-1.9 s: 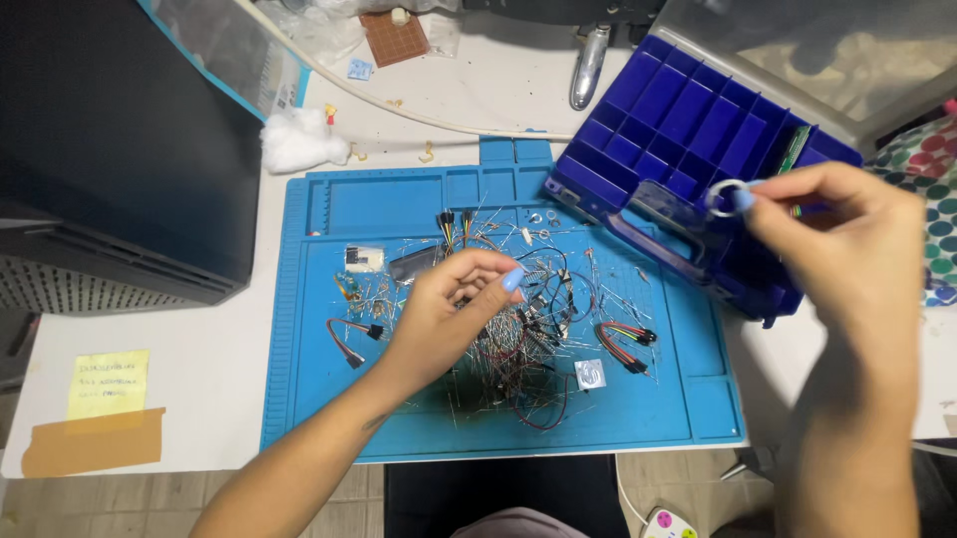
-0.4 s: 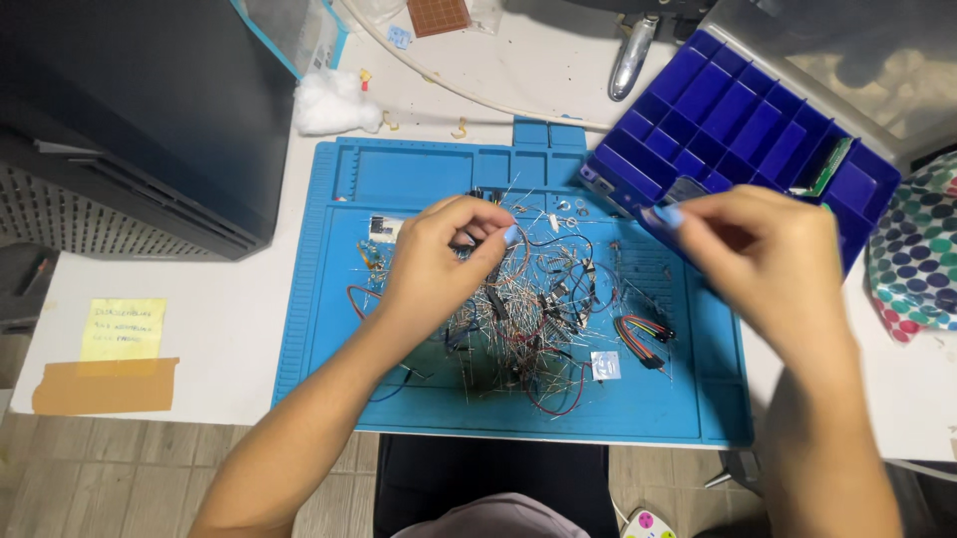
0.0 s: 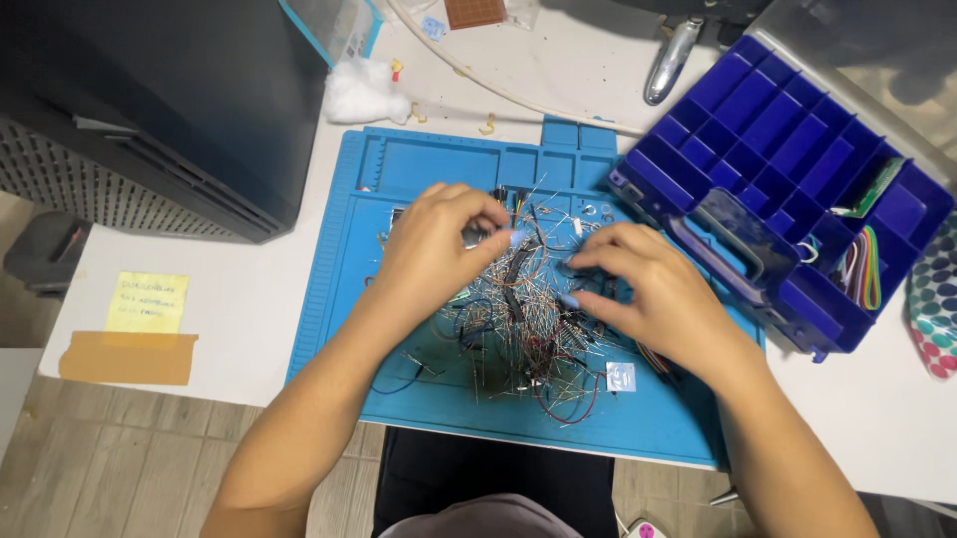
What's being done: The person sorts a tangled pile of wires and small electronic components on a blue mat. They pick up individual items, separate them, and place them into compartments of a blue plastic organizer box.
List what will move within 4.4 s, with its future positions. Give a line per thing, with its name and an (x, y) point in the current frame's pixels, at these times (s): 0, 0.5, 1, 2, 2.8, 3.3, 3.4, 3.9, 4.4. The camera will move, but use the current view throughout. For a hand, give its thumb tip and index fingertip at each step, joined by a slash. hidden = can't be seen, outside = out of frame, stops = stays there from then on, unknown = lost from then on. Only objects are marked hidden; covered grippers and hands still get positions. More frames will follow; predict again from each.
narrow dark electronic strip module: hidden hidden (564, 274) (581, 268) (594, 269) (600, 261) (601, 261) (597, 243) (583, 254)
left hand: (502, 232)/(505, 223) (516, 276)/(516, 272) (558, 294)/(557, 290) (566, 290)/(575, 278) (571, 290)/(578, 285) (567, 290)/(573, 288) (570, 295)/(578, 290) (549, 263)/(562, 250) (563, 252)/(575, 240)
right hand: (580, 299)/(570, 267) (608, 286)/(602, 285) (570, 284)/(566, 275) (598, 258)/(593, 252) (605, 251)/(594, 248) (621, 237)/(611, 230) (621, 237)/(612, 227) (626, 250)/(628, 230) (588, 271)/(588, 247)

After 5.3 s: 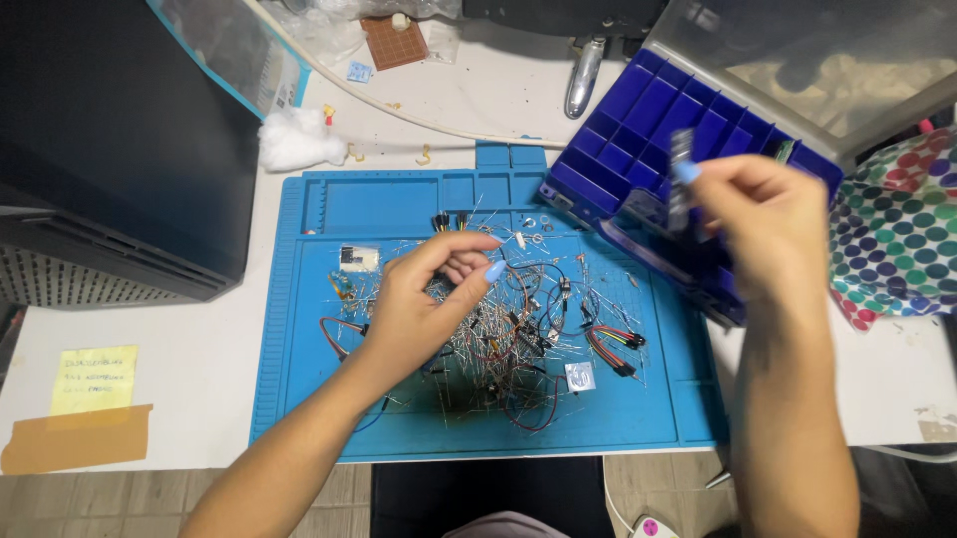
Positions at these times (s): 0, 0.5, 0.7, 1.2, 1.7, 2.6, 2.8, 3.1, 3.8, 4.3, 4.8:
narrow dark electronic strip module: (680, 179) (732, 149) (735, 141) (729, 149) (721, 161) stops
orange jumper wire: hidden hidden hidden hidden hidden (513, 271) (515, 271) (514, 277) (535, 240) (549, 217) (549, 196)
left hand: (493, 273)/(499, 248) (487, 276)/(497, 253) (478, 275)/(491, 252) (458, 266)/(473, 252) (455, 263)/(474, 258) (492, 274)/(501, 275) (494, 276)/(505, 272) (497, 280)/(506, 273) (487, 340)/(492, 302) (488, 293)/(491, 292) (479, 259)/(486, 275)
right hand: (687, 169)/(686, 176) (741, 149)/(745, 151) (738, 157)/(737, 154) (754, 134)/(762, 129) (543, 250)/(538, 246) (538, 262)/(522, 268) (531, 272)/(519, 276) (530, 292)/(521, 281) (568, 241)/(563, 234) (598, 216)/(591, 212) (629, 203)/(613, 208)

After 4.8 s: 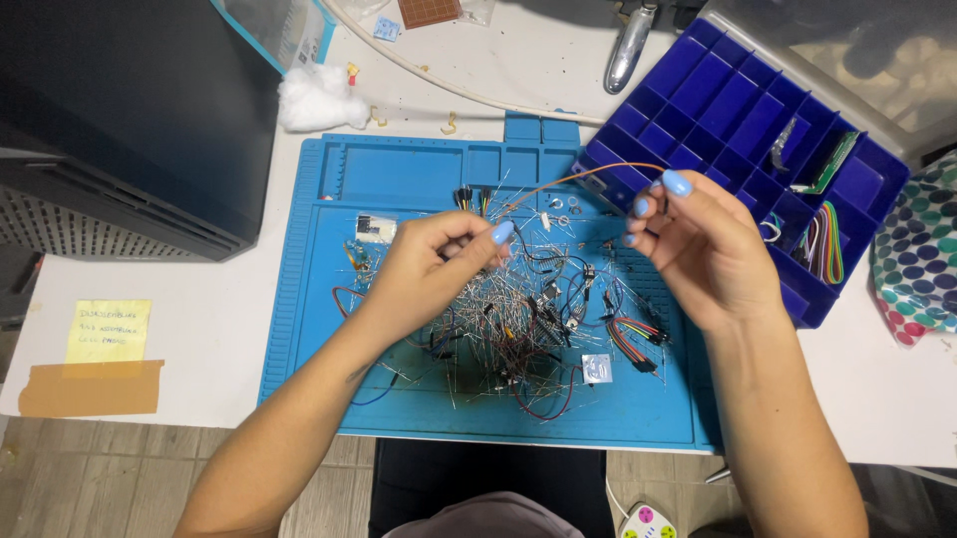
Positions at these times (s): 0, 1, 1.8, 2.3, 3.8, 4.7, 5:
orange jumper wire: (583, 173) (532, 298) (552, 272) (556, 256) (547, 263) (542, 270) (550, 270)
left hand: (502, 237)/(508, 254) (507, 292)/(523, 335) (505, 243)/(532, 260) (508, 236)/(517, 218) (530, 252)/(512, 202) (530, 266)/(531, 263) (540, 273)/(543, 271)
right hand: (671, 186)/(652, 191) (544, 308)/(536, 299) (573, 295)/(564, 300) (582, 249)/(566, 257) (566, 258)/(551, 263) (554, 271)/(553, 249) (558, 262)/(553, 246)

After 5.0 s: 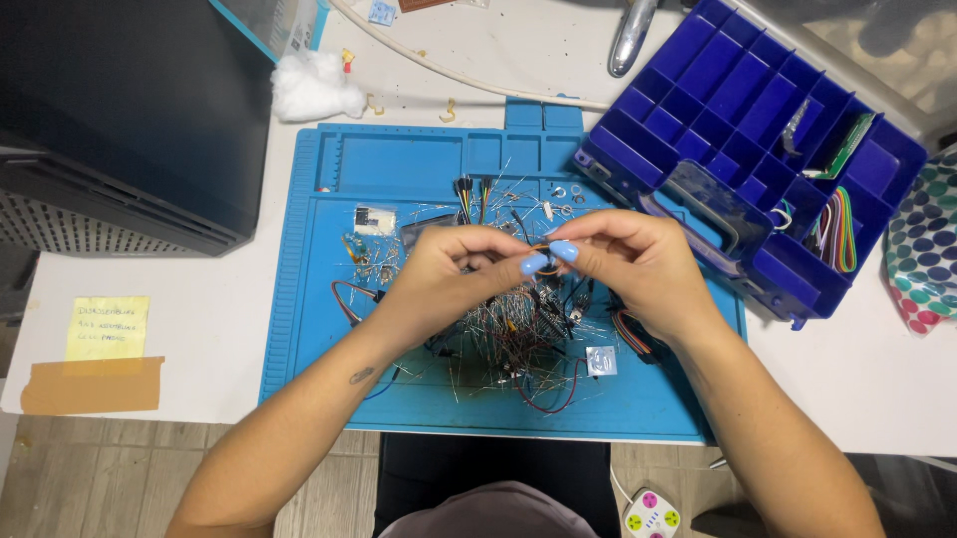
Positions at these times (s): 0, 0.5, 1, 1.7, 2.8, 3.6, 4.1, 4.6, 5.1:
orange jumper wire: (549, 262) (543, 265) (540, 243) (541, 240) (541, 248) (552, 254) (541, 249) (538, 250) (546, 254)
left hand: (538, 265)/(541, 262) (532, 259)/(539, 257) (519, 231)/(532, 233) (515, 234)/(526, 232) (522, 241)/(533, 243) (531, 252)/(540, 258) (524, 244)/(531, 244) (525, 242)/(527, 232) (533, 253)/(532, 244)
right hand: (557, 253)/(552, 236) (558, 260)/(549, 232) (549, 254)/(541, 236) (561, 240)/(562, 224) (544, 259)/(544, 247) (580, 231)/(585, 214) (551, 256)/(549, 226) (551, 259)/(549, 238) (557, 250)/(556, 229)

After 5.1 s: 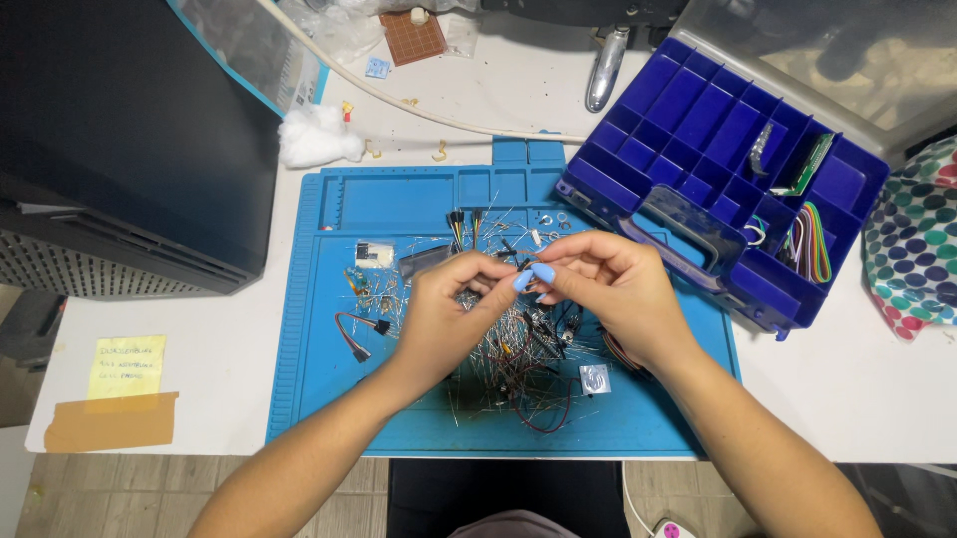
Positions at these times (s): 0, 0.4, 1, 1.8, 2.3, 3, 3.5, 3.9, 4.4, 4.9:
right hand: (543, 276)/(542, 256) (549, 266)/(547, 250) (544, 271)/(545, 256) (563, 252)/(565, 234) (562, 254)/(562, 233) (559, 262)/(557, 236) (553, 265)/(553, 243) (553, 266)/(548, 245) (554, 276)/(538, 262) (551, 287)/(550, 261)

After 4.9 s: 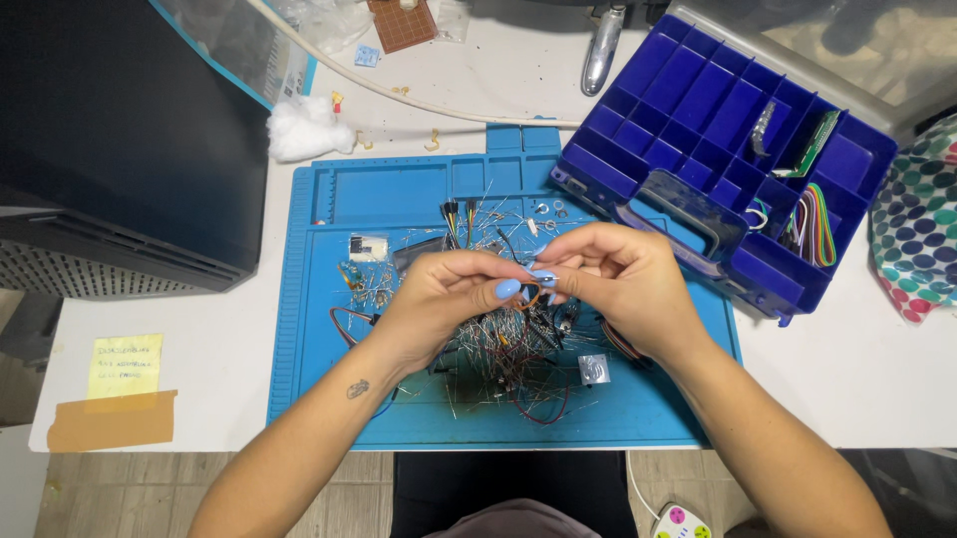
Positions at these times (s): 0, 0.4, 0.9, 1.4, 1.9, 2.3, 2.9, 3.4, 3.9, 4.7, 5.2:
orange jumper wire: (528, 290) (527, 284) (517, 274) (520, 278) (525, 273) (523, 278) (521, 277) (531, 280) stops
left hand: (514, 290)/(526, 276) (519, 280)/(522, 264) (509, 265)/(507, 244) (517, 270)/(519, 253) (514, 266)/(518, 253) (507, 269)/(515, 249) (514, 267)/(517, 251) (520, 272)/(527, 255) (509, 263)/(516, 254) (520, 282)/(526, 256) (516, 274)/(519, 257)
right hand: (546, 278)/(544, 251) (543, 278)/(538, 244) (552, 264)/(543, 233) (532, 278)/(529, 259) (540, 268)/(532, 253) (540, 280)/(535, 257) (537, 283)/(527, 261) (541, 277)/(531, 258) (553, 265)/(538, 251) (544, 264)/(544, 242) (536, 267)/(540, 242)

